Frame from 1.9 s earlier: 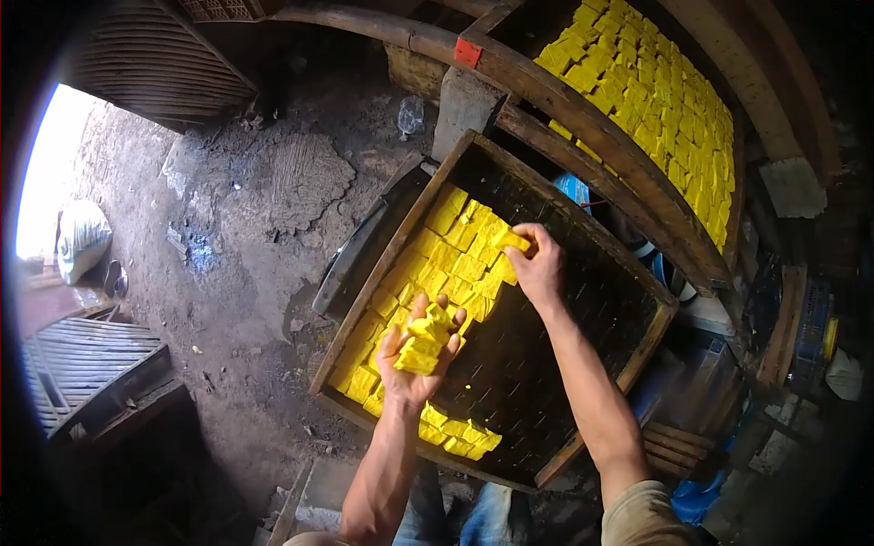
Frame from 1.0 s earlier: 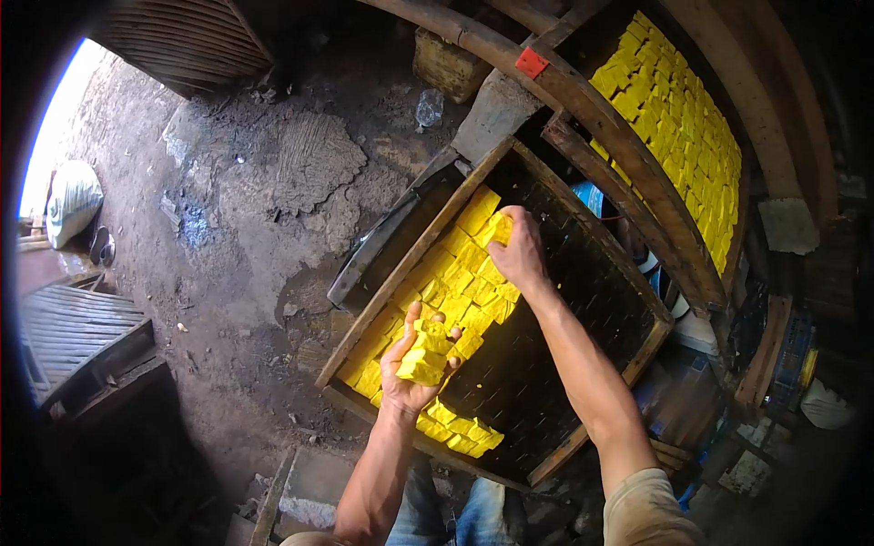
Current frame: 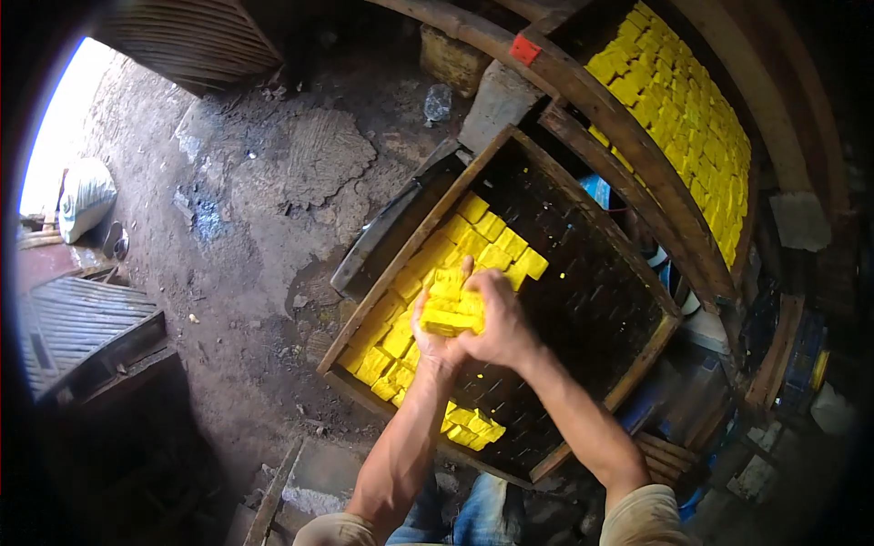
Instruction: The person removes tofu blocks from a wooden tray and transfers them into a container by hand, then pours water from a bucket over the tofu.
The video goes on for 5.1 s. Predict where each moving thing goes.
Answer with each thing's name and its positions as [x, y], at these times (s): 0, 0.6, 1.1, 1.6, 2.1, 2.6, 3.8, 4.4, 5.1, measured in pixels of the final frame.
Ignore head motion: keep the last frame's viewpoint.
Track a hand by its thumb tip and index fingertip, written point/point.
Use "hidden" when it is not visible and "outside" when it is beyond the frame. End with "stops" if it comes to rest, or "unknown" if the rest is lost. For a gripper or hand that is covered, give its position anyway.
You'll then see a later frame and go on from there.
stack of yellow tofu blocks: [451, 306] [436, 360] [421, 363] [415, 352] [415, 335] [452, 353] [404, 384] [393, 387] [429, 414]
small handful of yellow tofu blocks: hidden hidden hidden hidden hidden [493, 265] [463, 248] [447, 229] [477, 227]
left hand: [422, 286]/[459, 261] [400, 336]/[427, 321] [386, 341]/[409, 324] [378, 326]/[424, 315] [381, 306]/[421, 298] [436, 299]/[479, 306] [377, 361]/[422, 348] [365, 367]/[404, 348] [464, 426]/[453, 401]
right hand: [466, 323]/[472, 284] [519, 254]/[528, 240] [502, 238]/[501, 213] [492, 221]/[495, 201] [459, 215]/[462, 193] [458, 378]/[446, 351] [471, 256]/[473, 226] [454, 232]/[470, 211] [474, 228]/[470, 201]

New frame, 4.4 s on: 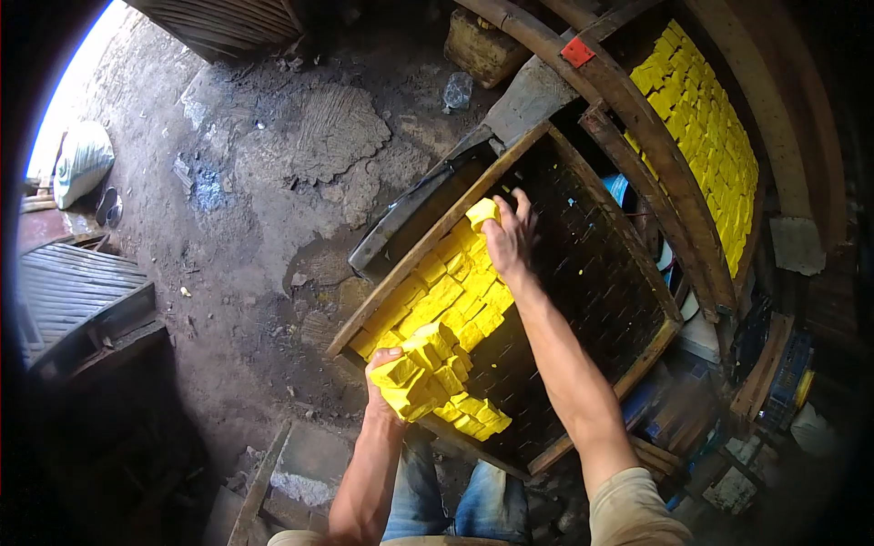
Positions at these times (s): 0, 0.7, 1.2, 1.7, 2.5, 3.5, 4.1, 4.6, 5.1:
stack of yellow tofu blocks: [419, 373] [452, 402] [585, 456] [620, 463] [624, 439] [610, 439] [621, 431] [614, 443] [614, 428]
small handful of yellow tofu blocks: [483, 214] [510, 216] [660, 427] [616, 380] hidden hidden hidden hidden hidden
left hand: [392, 351]/[430, 333] [482, 415]/[473, 390] [587, 445]/[587, 430] [619, 446]/[618, 447] [606, 419]/[616, 425] [609, 419]/[611, 423] [618, 407]/[621, 416] [623, 428]/[616, 419] [617, 411]/[614, 409]
right hand: [487, 219]/[501, 199] [507, 216]/[503, 190] [649, 436]/[645, 418] [609, 375]/[606, 370] [631, 456]/[649, 426] [607, 355]/[616, 352] [624, 429]/[623, 415] [607, 365]/[607, 361] [627, 409]/[619, 399]

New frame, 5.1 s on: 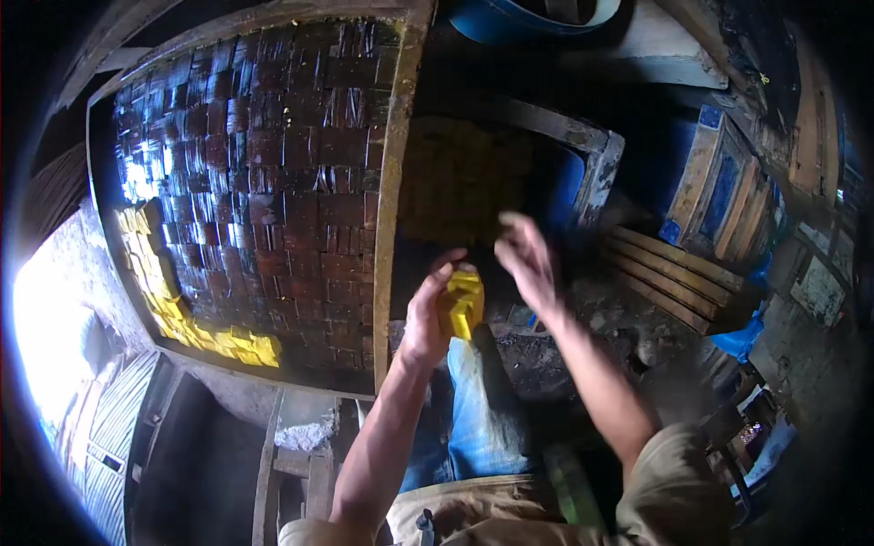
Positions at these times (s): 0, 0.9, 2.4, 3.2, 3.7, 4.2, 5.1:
yellow plastic bucket: hidden hidden [357, 311] [537, 413] [551, 426] [546, 429] [507, 398]
left hand: [440, 267]/[463, 254] [449, 325]/[450, 294] [293, 431]/[286, 419] [472, 377]/[494, 362] [545, 333]/[573, 325] [533, 247]/[560, 249] [514, 221]/[517, 205]
right hand: [496, 246]/[500, 222] [428, 209]/[432, 185] [365, 295]/[370, 296] [550, 437]/[555, 431] [557, 477]/[559, 468] [561, 488]/[564, 485] [530, 469]/[544, 457]

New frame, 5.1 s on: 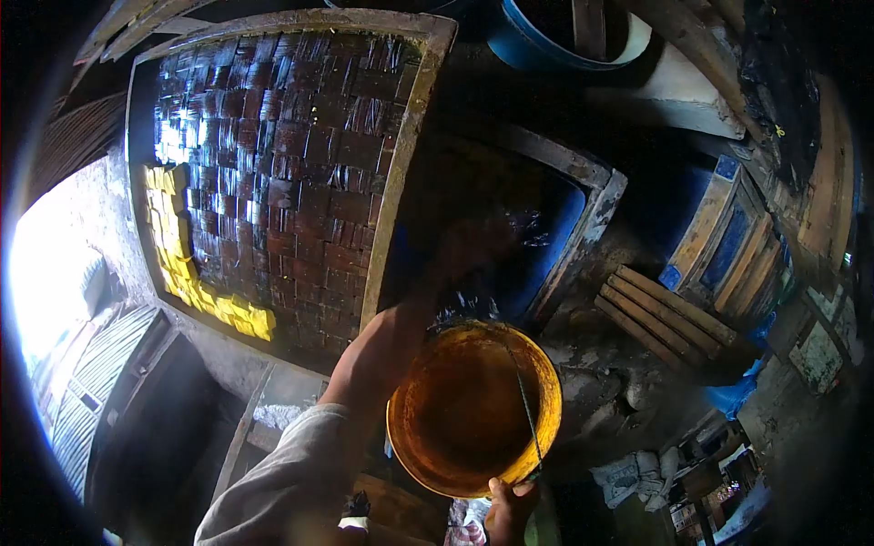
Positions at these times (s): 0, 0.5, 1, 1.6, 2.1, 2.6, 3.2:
yellow plastic bucket: [474, 408] [469, 401] [467, 400] [472, 418] [530, 426] [567, 311] [555, 308]
left hand: [509, 243]/[517, 228] [484, 227]/[504, 226] [477, 230]/[500, 232] [496, 243]/[516, 253] [403, 358]/[407, 330] [268, 424]/[259, 410] [277, 440]/[273, 426]
right hand: [485, 482]/[503, 474] [489, 473]/[508, 462] [493, 468]/[507, 457] [490, 480]/[507, 466] [528, 463]/[534, 461] [556, 336]/[556, 334] [568, 357]/[566, 344]

